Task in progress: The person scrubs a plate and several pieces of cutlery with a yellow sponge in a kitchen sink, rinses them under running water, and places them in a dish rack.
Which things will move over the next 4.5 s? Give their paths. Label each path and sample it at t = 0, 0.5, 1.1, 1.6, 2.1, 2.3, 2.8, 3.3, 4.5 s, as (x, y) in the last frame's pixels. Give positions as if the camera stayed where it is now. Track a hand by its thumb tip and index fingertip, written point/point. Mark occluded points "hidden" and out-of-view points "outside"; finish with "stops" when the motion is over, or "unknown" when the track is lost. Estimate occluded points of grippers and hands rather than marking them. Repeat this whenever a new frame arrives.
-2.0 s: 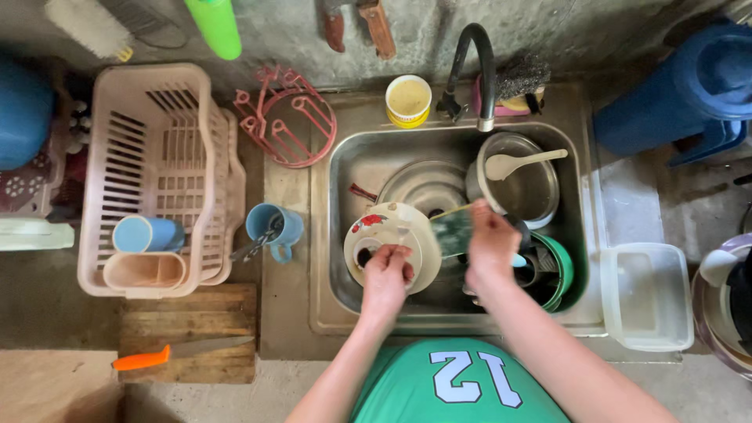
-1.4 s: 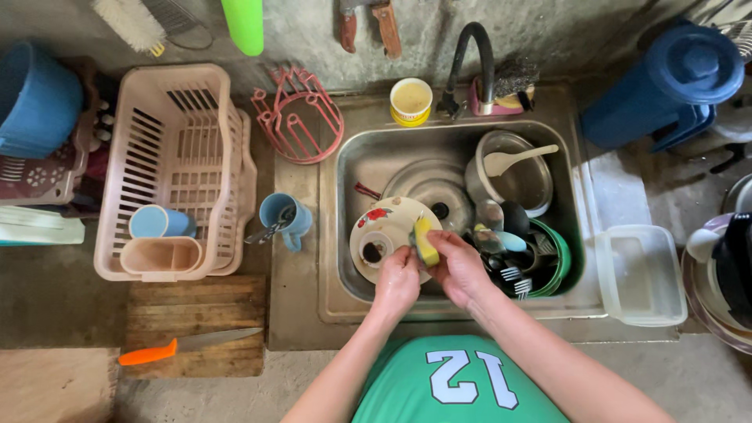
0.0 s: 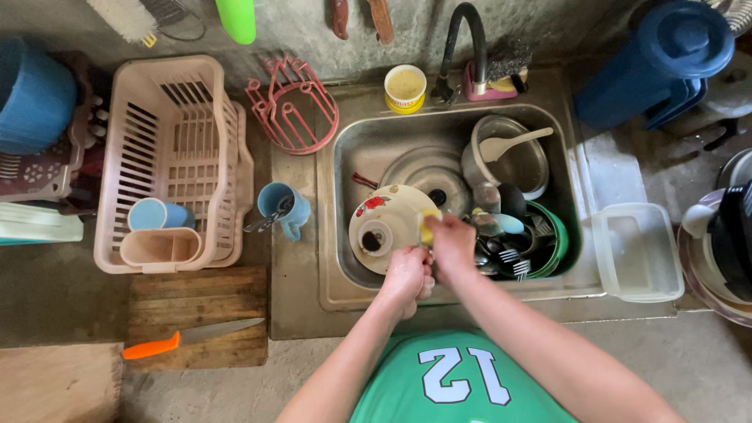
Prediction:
yellow sponge with green scouring pad: (429, 228) (429, 232) (423, 251) (419, 231) (437, 224) (440, 230) (561, 203) (601, 230) (441, 216)
metal fork: (422, 243) (413, 237) (396, 223) (391, 208) (229, 167) (232, 234) hidden hidden hidden
metal fork: (511, 256) (511, 256) (511, 256) hidden hidden hidden hidden (525, 255) (414, 205)
left hand: (423, 255)/(424, 265) (404, 239)/(417, 257) (390, 213)/(395, 209) (384, 204)/(389, 200) (233, 163)/(237, 159) (264, 192)/(268, 196) (286, 190)/(284, 187) (515, 258)/(506, 267) (411, 222)/(407, 211)
right hand: (432, 226)/(432, 236) (438, 223)/(430, 226) (413, 242)/(414, 243) (416, 238)/(419, 234) (433, 217)/(430, 218) (438, 221)/(431, 217) (573, 194)/(569, 186) (618, 219)/(606, 211) (451, 208)/(441, 210)

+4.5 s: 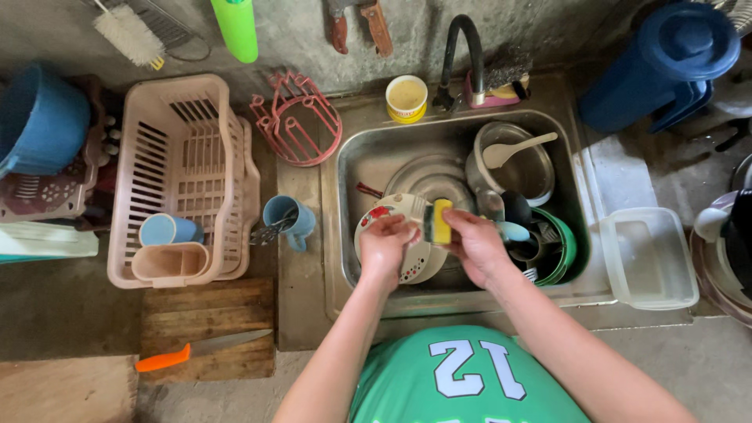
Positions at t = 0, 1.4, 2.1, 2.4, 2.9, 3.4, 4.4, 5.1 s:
yellow sponge with green scouring pad: (438, 222) (426, 229) (428, 230) (458, 195) (414, 243) (430, 259) (433, 266) (431, 235)
metal fork: (408, 213) (416, 215) (414, 232) (398, 226) (404, 239) (387, 221) (365, 202) (426, 220)
left hand: (409, 228)/(406, 218) (419, 245)/(429, 254) (417, 245)/(422, 253) (403, 245)/(411, 259) (392, 221)/(396, 219) (390, 213)/(395, 215) (373, 202)/(380, 202) (420, 235)/(427, 231)
right hand: (448, 214)/(438, 216) (430, 226)/(424, 224) (430, 222)/(428, 223) (460, 183)/(458, 183) (411, 240)/(415, 245) (425, 257)/(423, 255) (428, 265)/(424, 265) (432, 227)/(425, 219)

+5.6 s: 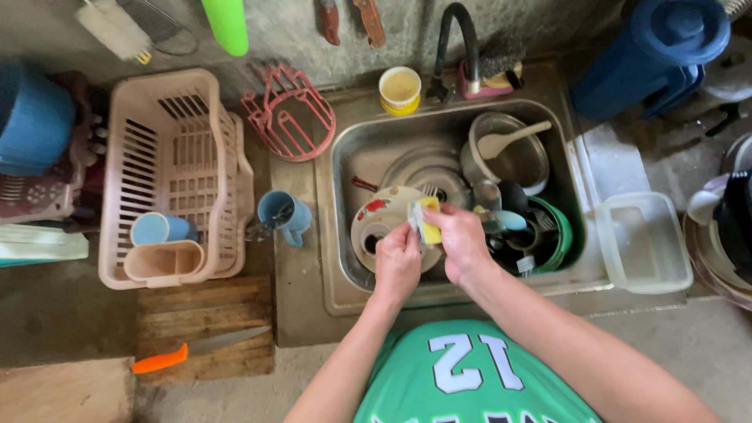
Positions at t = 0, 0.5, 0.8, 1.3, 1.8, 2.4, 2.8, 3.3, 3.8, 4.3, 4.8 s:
yellow sponge with green scouring pad: (427, 220) (430, 202) (424, 214) (401, 226) (420, 240) (579, 222) (602, 239) (479, 237) (424, 225) (431, 216) (432, 214)
metal fork: (423, 209) (417, 222) (404, 229) (379, 214) (271, 206) hidden hidden hidden hidden hidden hidden
metal fork: (525, 266) (525, 266) (525, 266) (525, 266) (525, 266) (525, 266) (523, 256) (467, 218) (413, 215) (419, 218) (431, 213)
left hand: (415, 228)/(421, 232) (416, 225)/(417, 242) (391, 218)/(413, 239) (378, 211)/(388, 209) (269, 187)/(272, 188) (314, 182)/(311, 179) (520, 252)/(508, 260) (452, 216)/(448, 212) (411, 225)/(420, 228) (417, 234)/(425, 243) (428, 238)/(436, 255)
right hand: (428, 204)/(424, 203) (435, 180)/(438, 184) (434, 198)/(423, 199) (395, 227)/(401, 230) (414, 236)/(412, 230) (584, 208)/(578, 201) (612, 225)/(601, 220) (477, 234)/(473, 215) (422, 215)/(416, 208) (436, 213)/(431, 209) (432, 212)/(435, 214)

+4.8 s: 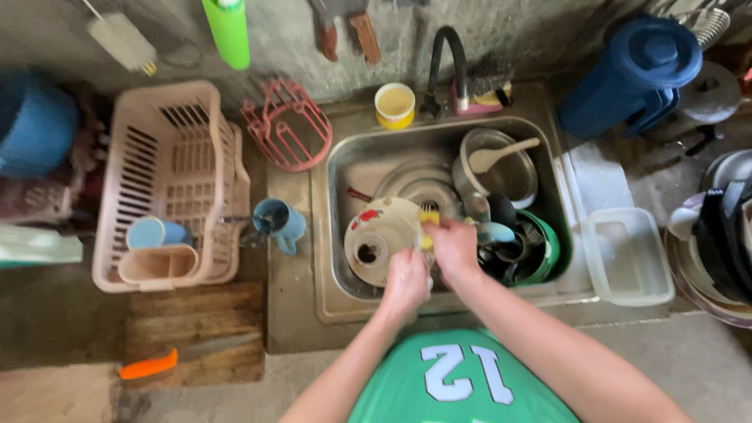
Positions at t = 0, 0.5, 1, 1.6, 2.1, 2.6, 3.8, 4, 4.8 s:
yellow sponge with green scouring pad: (428, 229) (423, 234) (422, 235) (431, 211) (413, 257) (407, 249) (413, 253) (415, 253) (429, 250)
metal fork: (425, 228) (418, 225) (416, 221) (414, 241) (404, 258) (394, 254) (418, 262) (418, 263) (247, 217)
left hand: (423, 252)/(430, 269) (416, 248)/(424, 264) (418, 246)/(427, 256) (418, 257)/(423, 275) (400, 265)/(392, 273) (394, 259)/(387, 267) (401, 221)/(404, 227) (404, 228)/(410, 233) (269, 208)/(264, 210)
right hand: (427, 227)/(431, 229) (425, 232)/(419, 230) (427, 225)/(423, 228) (436, 204)/(436, 204) (420, 258)/(422, 253) (427, 248)/(428, 246) (413, 250)/(414, 256) (413, 251)/(412, 256) (428, 242)/(423, 241)

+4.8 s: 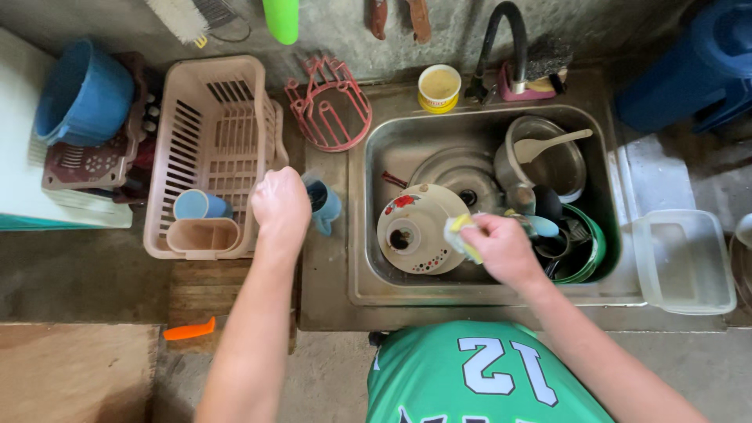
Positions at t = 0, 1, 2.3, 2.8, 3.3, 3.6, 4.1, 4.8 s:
yellow sponge with green scouring pad: (462, 237) (673, 265) (465, 194) (464, 207) (455, 225) (439, 239) (442, 247) (462, 219)
metal fork: hidden (554, 263) (452, 225) (451, 228) (457, 206) (420, 209) (415, 195) (431, 207)
left hand: (300, 184)/(295, 186) (563, 268)/(541, 266) (446, 238)/(450, 251) (446, 248)/(447, 261) (447, 247)/(443, 264) (417, 198)/(424, 204) (428, 210)/(437, 210) (422, 223)/(424, 217)
right hand: (463, 230)/(456, 228) (689, 259)/(681, 251) (468, 184)/(468, 190) (467, 199)/(468, 202) (452, 221)/(446, 219) (439, 240)/(439, 240) (434, 238)/(433, 241) (473, 209)/(462, 205)

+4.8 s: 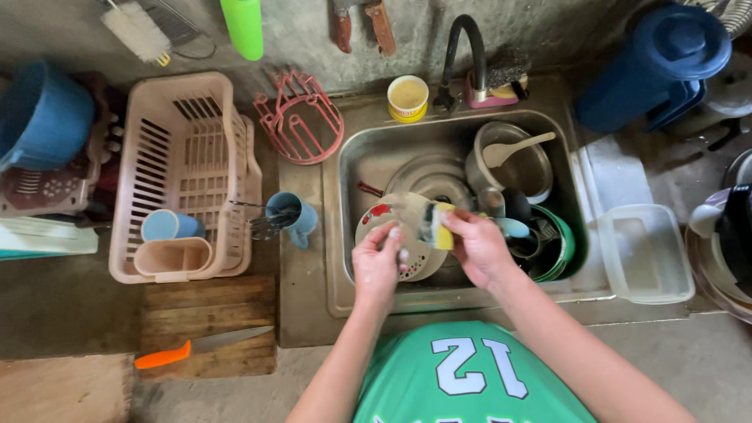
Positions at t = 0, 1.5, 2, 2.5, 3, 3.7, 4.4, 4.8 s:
yellow sponge with green scouring pad: (438, 226) (600, 218) (619, 261) (462, 228) (472, 173) (478, 196) (433, 225) (420, 236)
metal fork: hidden hidden (522, 258) (457, 234) (435, 224) (428, 211) (419, 219) (398, 207)
left hand: (399, 232)/(401, 226) (398, 208)/(393, 216) (520, 259)/(508, 261) (457, 207)/(454, 201) (424, 246)/(427, 262) (426, 243)/(431, 258) (420, 217)/(422, 215) (388, 200)/(395, 203)
right hand: (447, 216)/(437, 213) (624, 204)/(608, 198) (648, 254)/(631, 247) (462, 220)/(456, 213) (479, 164)/(478, 166) (477, 188)/(477, 185) (430, 238)/(433, 235) (424, 240)/(427, 237)

